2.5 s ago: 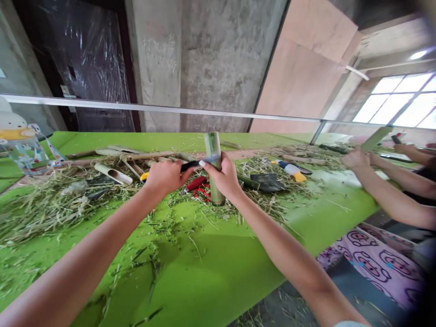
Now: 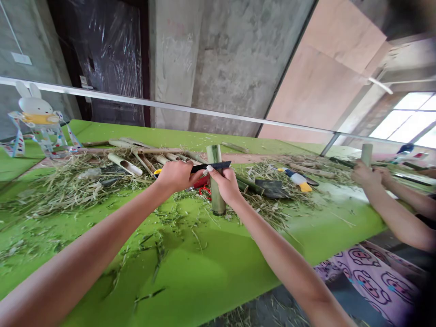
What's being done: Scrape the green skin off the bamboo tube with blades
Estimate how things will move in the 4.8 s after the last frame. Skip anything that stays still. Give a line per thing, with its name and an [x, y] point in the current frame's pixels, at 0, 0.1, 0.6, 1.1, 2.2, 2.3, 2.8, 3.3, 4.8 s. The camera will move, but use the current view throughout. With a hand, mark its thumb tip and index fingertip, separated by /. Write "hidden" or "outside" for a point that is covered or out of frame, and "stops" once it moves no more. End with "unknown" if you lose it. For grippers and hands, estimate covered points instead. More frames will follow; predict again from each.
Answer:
yellow and black utility knife: [192, 169] [193, 167] [190, 157] [193, 172] [153, 140] [146, 141] [181, 175] [187, 173] [187, 173]
left hand: [202, 171]/[188, 169] [202, 169]/[187, 169] [196, 158]/[184, 161] [201, 173]/[188, 174] [170, 138]/[156, 154] [160, 132]/[147, 144] [189, 178]/[178, 177] [195, 175]/[182, 173] [195, 174]/[181, 177]
right hand: [207, 167]/[211, 176] [208, 166]/[212, 174] [206, 169]/[208, 166] [207, 170]/[207, 168] [204, 171]/[208, 172] [203, 172]/[207, 171] [201, 176]/[204, 169] [204, 172]/[209, 168] [205, 170]/[209, 170]

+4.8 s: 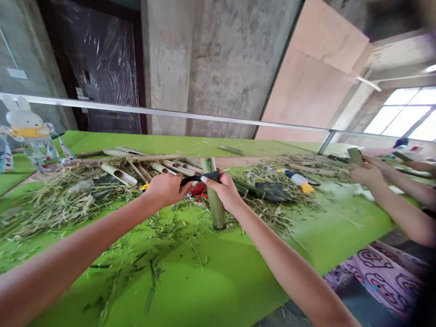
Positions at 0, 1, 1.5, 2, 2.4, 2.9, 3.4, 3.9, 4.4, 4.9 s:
yellow and black utility knife: [183, 182] [173, 174] [174, 191] [176, 186] [181, 181] [168, 148] [179, 184] [181, 181] [180, 175] [176, 184]
left hand: [191, 183]/[176, 186] [180, 176]/[170, 176] [181, 194]/[170, 194] [185, 189]/[172, 188] [189, 186]/[178, 185] [179, 145]/[168, 157] [187, 186]/[177, 189] [190, 185]/[176, 184] [185, 169]/[173, 174] [185, 186]/[173, 189]
right hand: [201, 178]/[205, 177] [201, 181]/[206, 167] [194, 191]/[196, 176] [199, 181]/[201, 179] [203, 176]/[203, 181] [201, 176]/[203, 177] [201, 180]/[203, 174] [201, 178]/[206, 182] [201, 178]/[206, 179] [197, 185]/[201, 171]

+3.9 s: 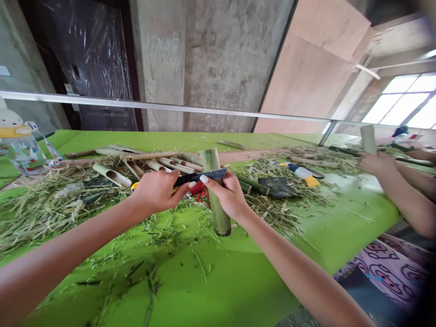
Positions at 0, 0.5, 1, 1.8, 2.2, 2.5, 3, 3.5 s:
green bamboo tube: [217, 193] [219, 192] [212, 196] [218, 199] [213, 192] [210, 196] [211, 200] [205, 201]
yellow and black utility knife: [179, 181] [178, 173] [173, 185] [182, 174] [178, 174] [177, 187] [153, 136] [111, 197]
left hand: [189, 185]/[174, 184] [183, 167]/[170, 172] [183, 187]/[170, 190] [190, 174]/[177, 179] [186, 174]/[172, 179] [186, 190]/[172, 189] [171, 136]/[159, 148] [119, 203]/[120, 197]
right hand: [201, 177]/[206, 181] [201, 177]/[206, 177] [197, 185]/[201, 169] [203, 173]/[209, 178] [198, 181]/[203, 170] [195, 186]/[200, 178] [195, 183]/[199, 177] [199, 177]/[198, 175]

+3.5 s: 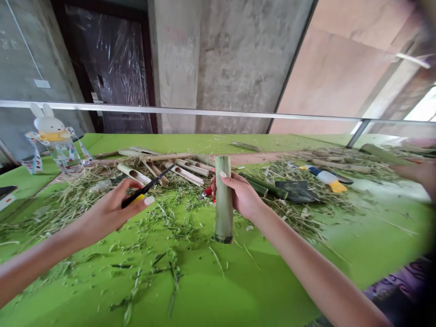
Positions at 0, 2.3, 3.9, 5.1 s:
green bamboo tube: [223, 200] [177, 202] [178, 195] [179, 187]
yellow and black utility knife: [140, 192] hidden [155, 217] [158, 221]
right hand: [218, 177]/[216, 175] [164, 171]/[179, 182] [165, 165]/[183, 171] [170, 159]/[179, 163]

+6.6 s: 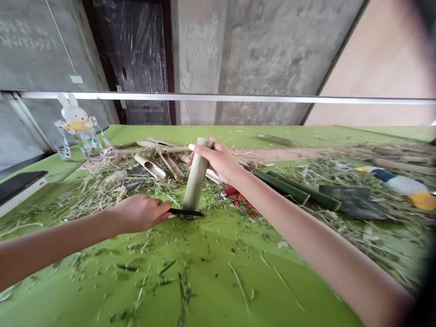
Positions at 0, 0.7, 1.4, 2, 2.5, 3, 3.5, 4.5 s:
green bamboo tube: [197, 177] [195, 176] [216, 177] [213, 181] [207, 181] [206, 184] [208, 190] [207, 190]
yellow and black utility knife: [163, 211] [169, 214] [172, 144] [174, 161] [178, 161] [178, 164] [176, 162] [176, 161]
left hand: [170, 213]/[164, 213] [170, 220]/[165, 217] [178, 147]/[182, 145] [182, 159]/[180, 160] [183, 166]/[183, 161] stops
right hand: [192, 146]/[197, 141] [190, 153]/[194, 145] [202, 155]/[209, 151] [195, 163]/[203, 152] [196, 161]/[200, 160] [192, 166]/[197, 163] [189, 158]/[197, 169] [185, 161]/[195, 165]

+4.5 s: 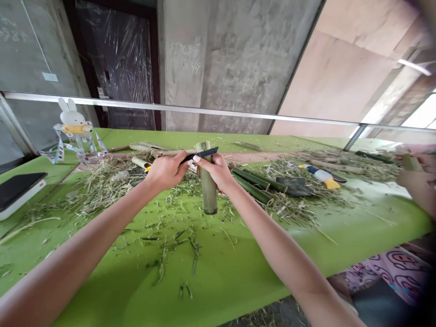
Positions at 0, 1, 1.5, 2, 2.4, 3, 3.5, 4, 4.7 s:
green bamboo tube: [208, 178] [205, 181] [209, 181] [212, 183] [214, 183] [208, 180] [207, 181] [208, 184] [206, 187]
yellow and black utility knife: [182, 161] [184, 164] [183, 162] [182, 159] [166, 145] [181, 168] [178, 168] [177, 167] [145, 137]
left hand: [188, 164]/[185, 162] [189, 167]/[186, 165] [187, 166]/[186, 161] [188, 161]/[186, 158] [172, 145]/[169, 150] [186, 171]/[182, 168] [186, 170]/[182, 168] [184, 168]/[182, 166] [159, 139]/[156, 144]
right hand: [194, 159]/[198, 162] [194, 166]/[198, 159] [194, 164]/[199, 158] [193, 158]/[200, 165] [193, 159]/[201, 163] [196, 166]/[198, 156] [191, 166]/[196, 157] [192, 164]/[197, 159] [187, 170]/[193, 163]

